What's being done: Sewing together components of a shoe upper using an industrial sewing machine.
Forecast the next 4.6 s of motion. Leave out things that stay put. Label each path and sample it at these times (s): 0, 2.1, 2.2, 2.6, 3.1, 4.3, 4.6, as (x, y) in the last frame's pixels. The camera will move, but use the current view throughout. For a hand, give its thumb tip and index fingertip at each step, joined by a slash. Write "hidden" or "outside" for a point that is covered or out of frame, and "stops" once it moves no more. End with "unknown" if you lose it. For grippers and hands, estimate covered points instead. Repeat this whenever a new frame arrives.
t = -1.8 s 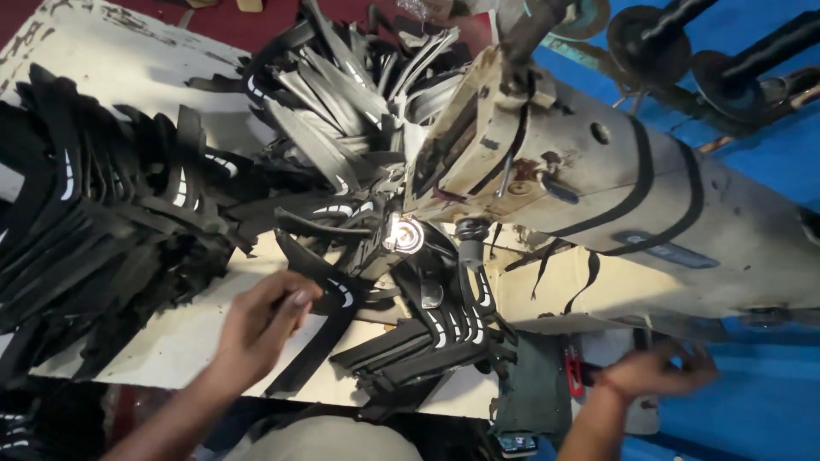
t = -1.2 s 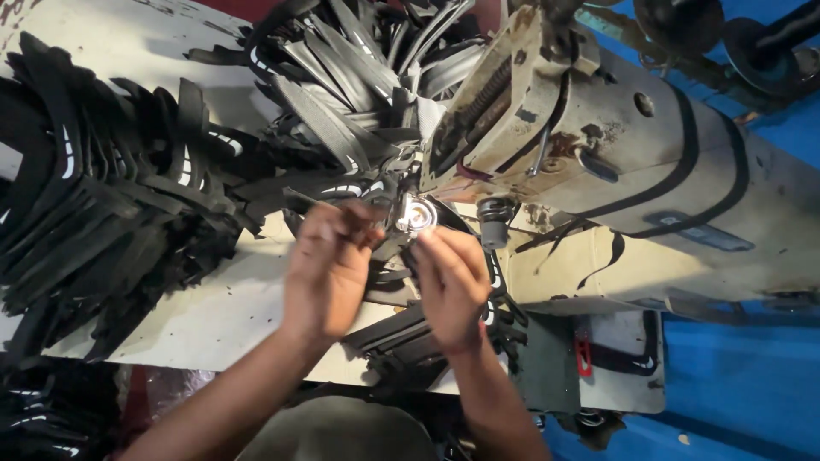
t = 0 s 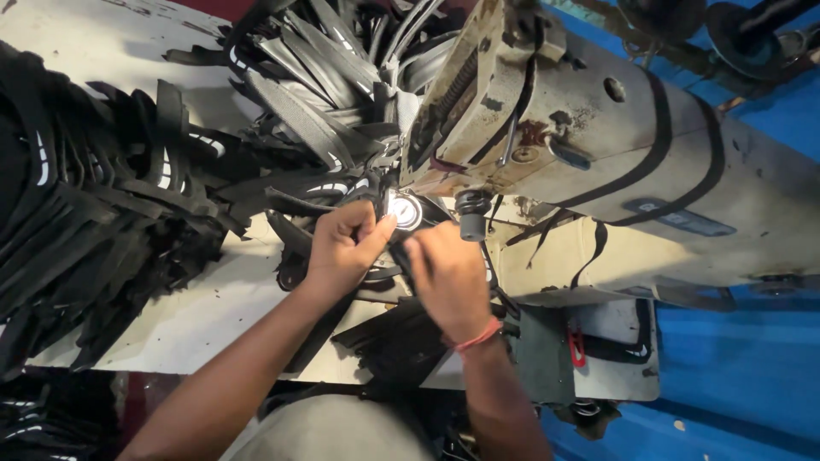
left hand: (391, 223)/(362, 241) (378, 254)/(377, 248) (378, 259)/(377, 250) (385, 278)/(401, 251) (380, 235)/(378, 242) (324, 195)/(313, 174) (350, 300)/(340, 287)

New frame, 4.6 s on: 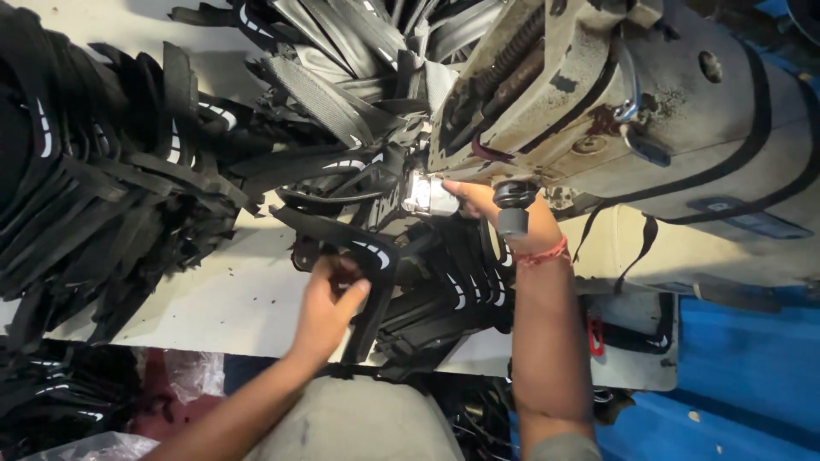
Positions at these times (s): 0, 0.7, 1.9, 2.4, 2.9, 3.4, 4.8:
black V-shaped strap with white logo: (370, 255) (361, 236) (383, 178) (391, 175) (388, 149) (385, 150) (378, 159)
grey sewing machine reverse lever: (737, 298) (737, 298) (737, 298) (737, 298) (731, 293) (720, 297) (729, 292)
left hand: (363, 281)/(352, 267) (371, 266)/(374, 242) (379, 196)/(385, 196) (390, 193)/(388, 191) (391, 180)/(400, 166) (386, 185)/(393, 171) (387, 186)/(382, 181)
right hand: (453, 181)/(457, 192) (427, 253)/(424, 237) (424, 201)/(428, 194) (434, 189)/(432, 184) (668, 284)/(695, 278) (665, 285)/(693, 280) (402, 250)/(422, 198)

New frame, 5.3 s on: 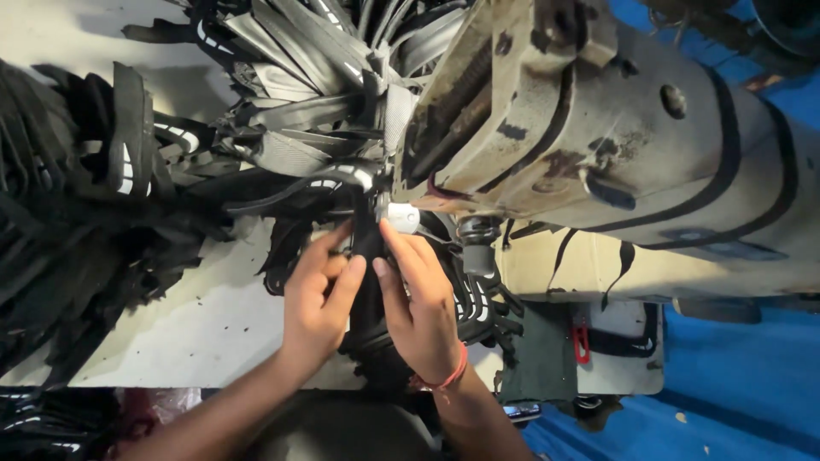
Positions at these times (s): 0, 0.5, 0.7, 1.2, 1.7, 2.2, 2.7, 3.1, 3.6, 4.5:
black V-shaped strap with white logo: (357, 181) (361, 138) (369, 120) (365, 118) (364, 121) (364, 121) (364, 121) (364, 121) (364, 121) hidden
black V-shaped strap with white logo: hidden hidden hidden hidden (472, 308) (403, 285) (371, 302) (365, 313) (365, 291) (358, 195)
left hand: (355, 267)/(353, 253) (363, 234)/(359, 199) (365, 200)/(365, 168) (352, 217)/(355, 184) (356, 285)/(350, 264) (382, 286)/(382, 257) (358, 269)/(351, 224) (359, 243)/(361, 208) (355, 314)/(355, 269) (351, 219)/(363, 201)
right hand: (381, 262)/(385, 222) (384, 260)/(385, 225) (380, 265)/(385, 225) (434, 216)/(444, 199) (470, 271)/(482, 256) (392, 324)/(415, 302) (386, 282)/(392, 243) (378, 265)/(381, 225) (377, 270)/(381, 224) (392, 253)/(385, 220)

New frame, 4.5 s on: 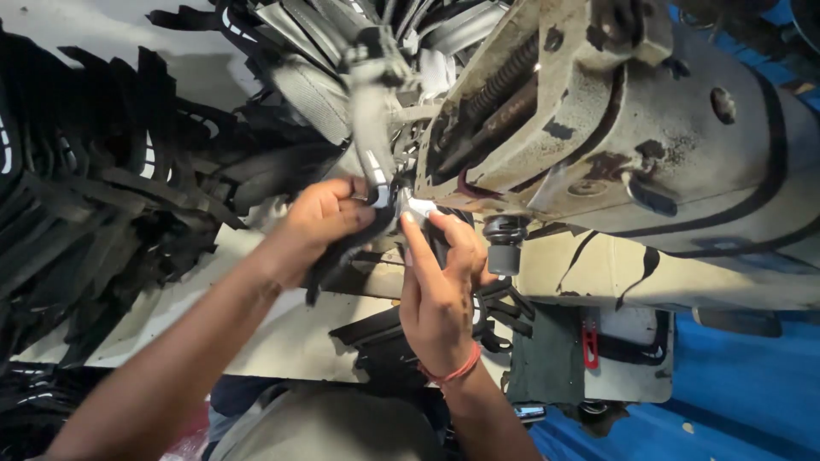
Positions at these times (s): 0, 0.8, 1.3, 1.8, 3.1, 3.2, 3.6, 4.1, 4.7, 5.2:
black V-shaped strap with white logo: (378, 192) (383, 182) (377, 185) (376, 195) (393, 106) (399, 101) (392, 95) (392, 95) (392, 95) hidden
black V-shaped strap with white logo: hidden hidden hidden hidden hidden hidden (472, 293) (389, 303) (373, 322) (379, 276)
grey sewing machine reverse lever: (737, 320) (742, 325) (708, 314) (738, 322) stops
left hand: (370, 216)/(381, 198) (379, 212)/(389, 189) (380, 221)/(377, 208) (382, 224)/(382, 212) (379, 205)/(388, 169) (372, 218)/(377, 183) (402, 312)/(402, 297) (382, 262)/(368, 210) (382, 229)/(370, 194) (361, 300)/(362, 243)
right hand: (411, 253)/(406, 219) (682, 311)/(708, 303) (637, 300)/(678, 296) (417, 292)/(431, 253) (382, 287)/(390, 241) (371, 317)/(377, 277) (455, 295)/(470, 271) (408, 290)/(414, 249) (395, 263)/(401, 217) (394, 275)/(399, 225)

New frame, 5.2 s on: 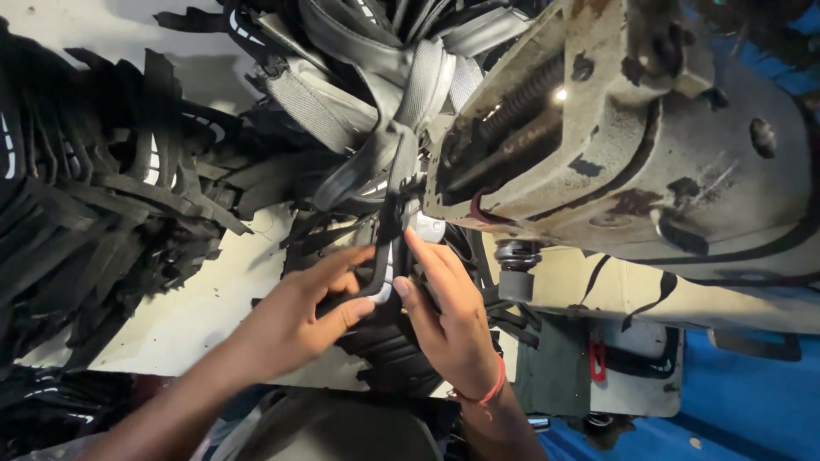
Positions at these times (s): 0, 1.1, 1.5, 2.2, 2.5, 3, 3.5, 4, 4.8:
black V-shaped strap with white logo: (384, 282) (376, 197) (392, 173) (389, 195) (384, 184) (414, 135) (398, 123) (386, 147) (386, 147)
black V-shaped strap with white logo: hidden hidden hidden hidden hidden hidden hidden (473, 310) (325, 305)
left hand: (365, 306)/(368, 247) (380, 221)/(365, 214) (390, 218)/(386, 201) (395, 234)/(376, 220) (377, 265)/(373, 248) (381, 281)/(377, 245) (372, 246)/(372, 199) (413, 324)/(413, 307) (313, 277)/(314, 285)
right hand: (400, 282)/(407, 232) (487, 297)/(480, 278) (654, 317)/(697, 317) (423, 286)/(437, 244) (401, 272)/(409, 230) (403, 279)/(412, 237) (376, 332)/(388, 290) (466, 302)/(482, 286) (635, 275)/(646, 266)

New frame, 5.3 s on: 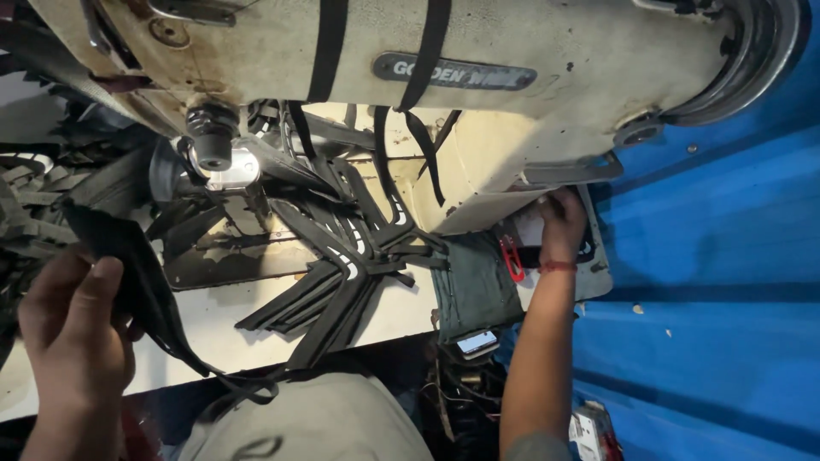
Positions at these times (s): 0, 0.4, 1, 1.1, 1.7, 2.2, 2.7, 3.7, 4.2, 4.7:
black V-shaped strap with white logo: (141, 288) (138, 288) (240, 288) (250, 288) (229, 311) (246, 282) (229, 225) (213, 190) (213, 168) (214, 185)
grey sewing machine reverse lever: (573, 170) (573, 170) (573, 170) (573, 170) (573, 170) (573, 170) (573, 170) (573, 170) (555, 207) (544, 204)
left hand: (111, 268)/(123, 272) (100, 263)/(95, 263) (215, 258)/(195, 215) (230, 257)/(219, 218) (230, 234)/(220, 194) (243, 325)/(239, 272) (222, 250)/(223, 196) (227, 211)/(215, 204) (222, 201)/(227, 190) (225, 213)/(221, 190)
right hand: (542, 200)/(550, 187) (537, 193)/(543, 182) (290, 277)/(289, 232) (269, 273)/(266, 226) (236, 252)/(228, 209) (239, 250)/(232, 204) (246, 247)/(236, 206) (344, 250)/(339, 225) (506, 218)/(540, 205) (349, 258)/(351, 224)

